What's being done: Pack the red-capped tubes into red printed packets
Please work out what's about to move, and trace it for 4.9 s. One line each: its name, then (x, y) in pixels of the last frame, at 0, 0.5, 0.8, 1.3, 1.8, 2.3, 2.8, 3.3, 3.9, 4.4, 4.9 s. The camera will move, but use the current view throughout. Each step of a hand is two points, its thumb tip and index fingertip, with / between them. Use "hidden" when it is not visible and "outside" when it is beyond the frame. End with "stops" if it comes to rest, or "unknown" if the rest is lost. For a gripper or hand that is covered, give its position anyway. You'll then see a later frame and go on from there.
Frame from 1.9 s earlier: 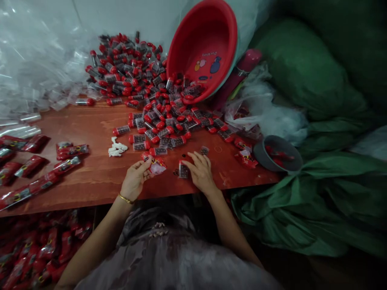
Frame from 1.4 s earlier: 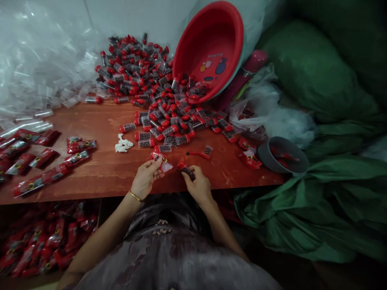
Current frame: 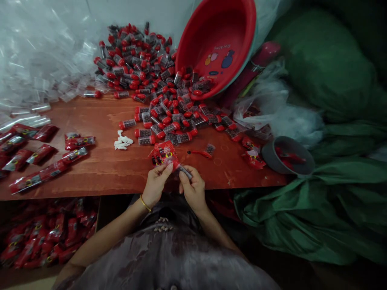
red-capped tube: (183, 170) (179, 167) (178, 171) (185, 169) (197, 164) (194, 165) (196, 161) (195, 163) (195, 168) (199, 165) (186, 185)
red printed packet: (169, 155) (171, 161) (175, 157) (179, 145) (180, 157) (179, 161) (179, 162) (174, 164) (178, 165) (177, 163) (175, 163)
left hand: (174, 166)/(177, 167) (167, 158)/(167, 155) (174, 155)/(168, 152) (179, 146)/(173, 152) (184, 157)/(175, 159) (182, 160)/(174, 163) (181, 159)/(175, 161) (180, 162)/(173, 167) (181, 162)/(177, 166) (179, 160)/(172, 165) (174, 160)/(168, 166)
right hand: (181, 172)/(180, 171) (175, 170)/(176, 169) (178, 172)/(178, 172) (185, 172)/(184, 171) (194, 168)/(193, 166) (184, 164)/(185, 161) (189, 161)/(189, 159) (186, 162)/(188, 162) (181, 167)/(183, 167) (192, 164)/(190, 167) (186, 181)/(180, 184)

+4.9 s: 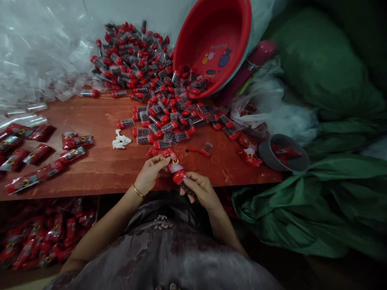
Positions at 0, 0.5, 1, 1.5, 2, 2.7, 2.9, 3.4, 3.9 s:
red-capped tube: (184, 182) (184, 185) (184, 176) (184, 178) (181, 184) (181, 179) (177, 173) (177, 169) (178, 163)
red printed packet: (172, 161) (171, 164) (165, 160) (166, 160) (171, 167) (168, 161) (167, 160) (162, 157) (169, 153)
left hand: (172, 158)/(165, 164) (174, 164)/(169, 166) (166, 157)/(164, 161) (168, 159)/(166, 161) (173, 165)/(171, 165) (178, 171)/(174, 167) (175, 169)/(172, 166) (173, 164)/(174, 167) (177, 163)/(177, 169)
right hand: (183, 178)/(178, 182) (184, 177)/(179, 184) (188, 172)/(180, 175) (187, 174)/(180, 177) (181, 177)/(179, 187) (181, 171)/(176, 177) (180, 170)/(177, 171) (177, 173)/(173, 172) (181, 169)/(175, 173)

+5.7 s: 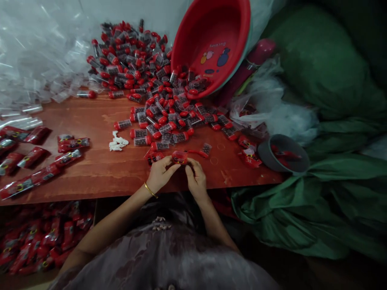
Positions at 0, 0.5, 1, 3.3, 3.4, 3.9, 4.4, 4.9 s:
red printed packet: (179, 158) (183, 161) (185, 162) (74, 138) stops
red-capped tube: (206, 150) (206, 150) (206, 150) (206, 150) (206, 150) (206, 149) (198, 173) (195, 172)
right hand: (187, 167)/(184, 159) (191, 166)/(188, 166) (192, 166)/(188, 165) (191, 162)/(188, 159) (191, 162)/(188, 159) (197, 155)/(194, 153) (203, 162)/(199, 161) (206, 164)/(198, 161)

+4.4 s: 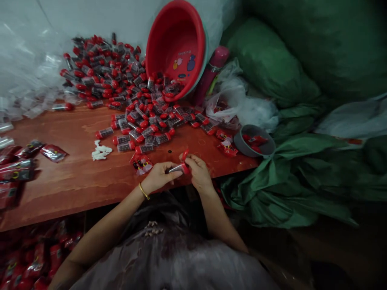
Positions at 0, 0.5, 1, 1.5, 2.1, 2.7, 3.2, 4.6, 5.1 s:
red-capped tube: (179, 168) (177, 168) (176, 168) (176, 166) (179, 164) (172, 165) (171, 164) hidden (173, 160)
red printed packet: (142, 165) (142, 165) (142, 165) (142, 165) (142, 165) (142, 165) (142, 165) (144, 166) (141, 154)
left hand: (183, 174)/(183, 170) (182, 175)/(180, 171) (180, 174)/(179, 170) (179, 170)/(178, 163) (179, 170)/(180, 163) (177, 169)/(177, 162) (169, 168)/(173, 159) (143, 166)/(145, 163) (138, 161)/(136, 153)
right hand: (183, 158)/(181, 158) (186, 159)/(179, 158) (174, 177)/(178, 154) (172, 172)/(177, 153) (173, 176)/(183, 151) (172, 175)/(175, 155) (174, 167)/(174, 157) (159, 165)/(158, 158) (144, 160)/(149, 169)

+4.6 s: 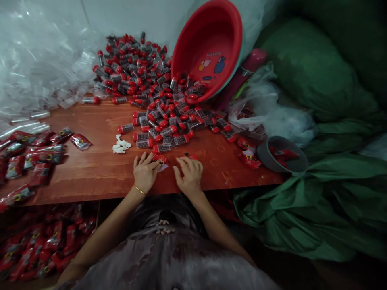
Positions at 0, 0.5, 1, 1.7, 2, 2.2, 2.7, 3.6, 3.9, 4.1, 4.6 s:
red-capped tube: hidden (192, 163) (192, 163) (194, 165) (199, 166) (194, 170) (188, 173) (184, 174) (185, 175) (186, 172) (179, 170)
red printed packet: (161, 164) (160, 152) (159, 157) (166, 162) (166, 160) (170, 162) (170, 163) (170, 162) (172, 163) (175, 161) (175, 162)
left hand: (159, 164)/(161, 161) (157, 159)/(155, 151) (162, 159)/(161, 160) (170, 157)/(166, 161) (169, 156)/(165, 162) (172, 158)/(168, 163) (173, 158)/(169, 164) (174, 161)/(168, 168) (174, 162)/(170, 168) (179, 164)/(176, 164) (180, 165)/(177, 166)
right hand: (176, 166)/(176, 159) (163, 159)/(166, 169) (165, 162)/(166, 171) (195, 167)/(191, 157) (196, 168)/(198, 167) (193, 172)/(194, 173) (184, 175)/(187, 175) (182, 177)/(185, 177) (182, 177)/(184, 175) (181, 174)/(182, 172) (176, 177)/(181, 170)

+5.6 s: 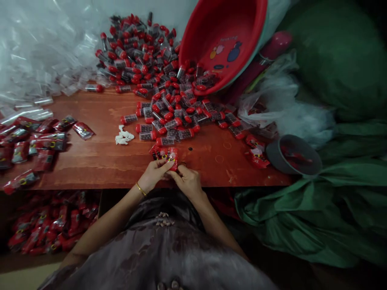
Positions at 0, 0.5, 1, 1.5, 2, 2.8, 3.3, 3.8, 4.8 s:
red printed packet: (171, 158) (89, 153) (80, 152) stops
red printed packet: hidden (155, 159) (155, 159) (155, 159) (149, 161) (154, 150) (154, 152) (144, 152) (127, 161)
left hand: (176, 163)/(174, 166) (97, 153)/(94, 157) (140, 142)/(138, 135) (163, 159)/(161, 151) (152, 160)/(155, 154) (154, 154)/(156, 148) (162, 158)/(163, 161) (155, 156)/(157, 159) (139, 156)/(142, 163)
right hand: (168, 171)/(174, 176) (171, 171)/(170, 171) (173, 170)/(171, 170) (174, 171)/(172, 170) (171, 168)/(171, 163) (166, 154)/(166, 158) (165, 158)/(164, 163) (159, 158)/(162, 167) (186, 154)/(178, 155)

